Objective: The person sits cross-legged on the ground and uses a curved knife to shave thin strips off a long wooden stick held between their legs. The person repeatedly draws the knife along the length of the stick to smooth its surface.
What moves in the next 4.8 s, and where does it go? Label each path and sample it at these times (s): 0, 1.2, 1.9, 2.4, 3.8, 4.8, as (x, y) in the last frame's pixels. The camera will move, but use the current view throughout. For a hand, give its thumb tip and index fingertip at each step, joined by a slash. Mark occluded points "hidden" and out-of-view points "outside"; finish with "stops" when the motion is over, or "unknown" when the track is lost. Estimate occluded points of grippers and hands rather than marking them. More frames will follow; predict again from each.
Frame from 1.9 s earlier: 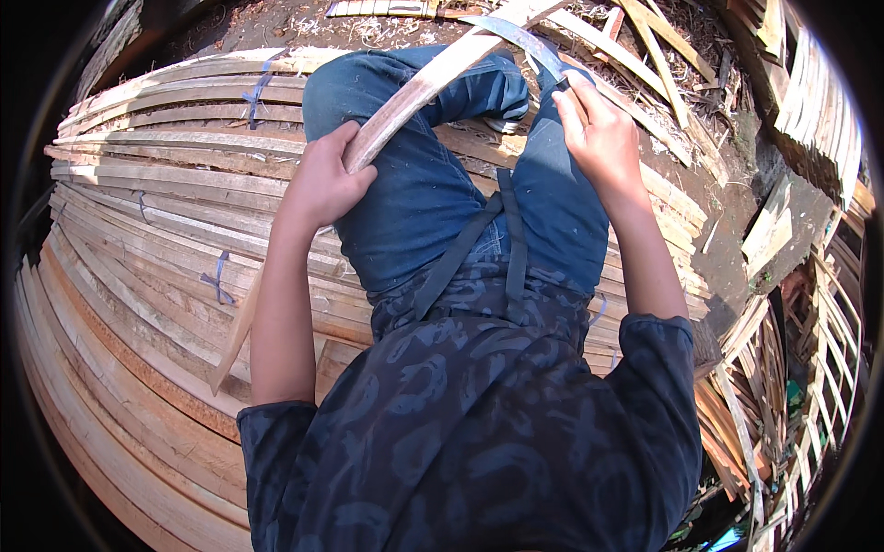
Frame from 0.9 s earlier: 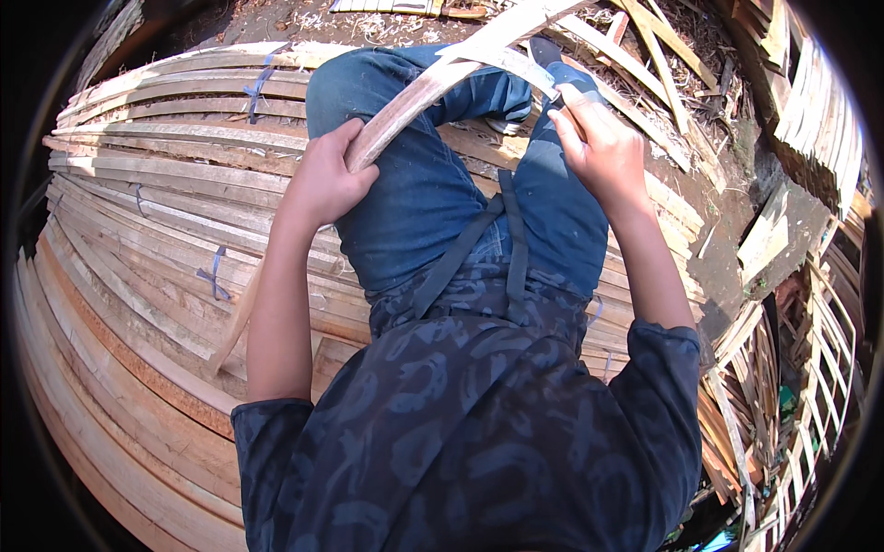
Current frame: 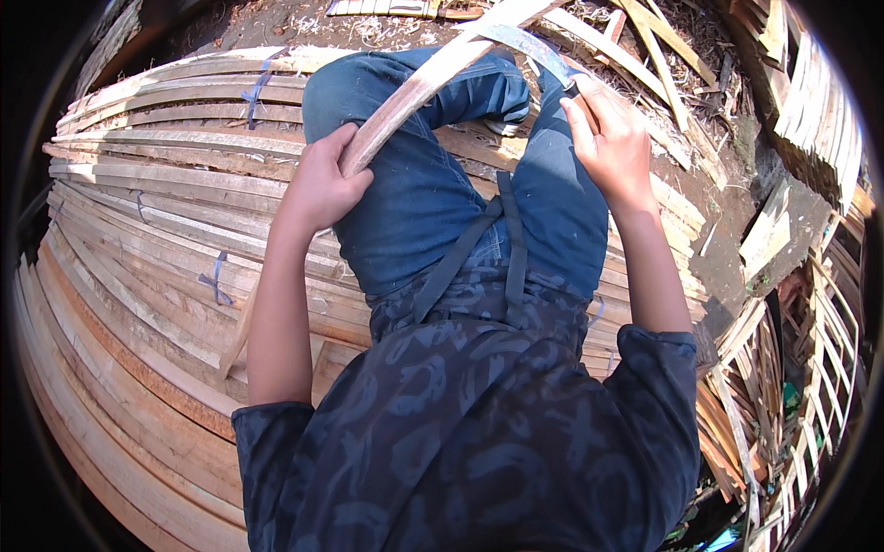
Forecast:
long flat wooden stick: (377, 131) (378, 126) (387, 139) (388, 147) (390, 137) (390, 135)
curved knife: (540, 52) (534, 44) (622, 83) (553, 84) (598, 45) (568, 41)
left hand: (363, 168)/(357, 149) (362, 168)/(357, 149) (379, 167)/(358, 150) (392, 170)/(356, 156) (396, 162)/(364, 150) (393, 162)/(362, 147)
right hand: (579, 89)/(590, 70) (579, 70)/(590, 50) (613, 118)/(601, 112) (562, 124)/(571, 116) (603, 75)/(619, 96) (587, 67)/(607, 89)

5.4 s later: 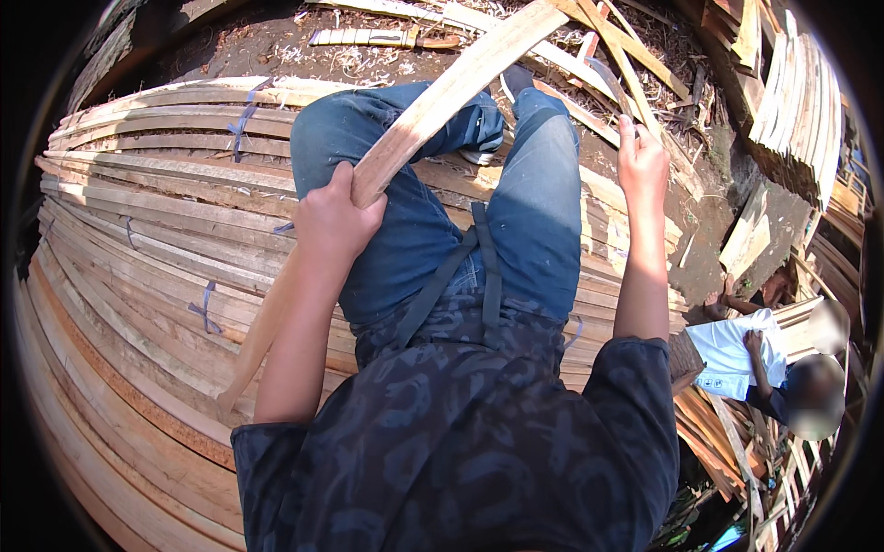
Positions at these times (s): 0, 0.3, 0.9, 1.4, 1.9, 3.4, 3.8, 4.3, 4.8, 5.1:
curved knife: (617, 94) (562, 45) (638, 61) (544, 62) (656, 90) (666, 62) (561, 53) (592, 78) (647, 85) (615, 133)
left hand: (377, 196)/(347, 180) (376, 195)/(345, 181) (377, 196)/(346, 183) (371, 195)/(343, 183) (375, 192)/(347, 178) (384, 185)/(355, 173) (376, 189)/(348, 174) (378, 189)/(350, 175) (384, 191)/(348, 182) (395, 209)/(344, 190)
right hand: (620, 116)/(626, 143) (561, 69)/(582, 94) (633, 73)/(634, 99) (555, 78)/(577, 102) (653, 107)/(648, 133) (666, 81)/(661, 113) (577, 68)/(598, 97) (597, 103)/(594, 133) (644, 101)/(633, 131) (590, 146)/(591, 153)

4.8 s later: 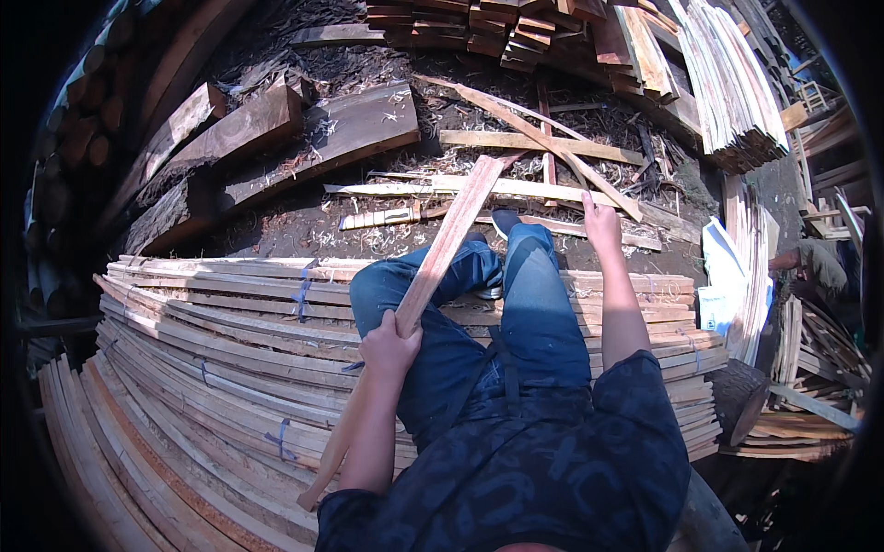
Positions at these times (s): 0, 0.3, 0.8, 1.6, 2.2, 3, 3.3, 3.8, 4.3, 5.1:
long flat wooden stick: (410, 309) (411, 313) (398, 320) stops
curved knife: (580, 179) (573, 230) (523, 210) (491, 229) (500, 221) (494, 223) (493, 218) (490, 222) (469, 281) (487, 232)
left hand: (420, 328)/(393, 326) (429, 338)/(392, 331) (395, 352)/(382, 326) (402, 349)/(380, 337) (417, 340)/(380, 333) stops
right hand: (581, 193)/(589, 221) (559, 249)/(564, 254) (539, 239)/(535, 239) (516, 255)/(512, 250) (517, 253)/(518, 241) (503, 266)/(508, 250) (506, 258)/(508, 242) (516, 252)/(511, 232) (505, 287)/(495, 271) (505, 270)/(504, 251)

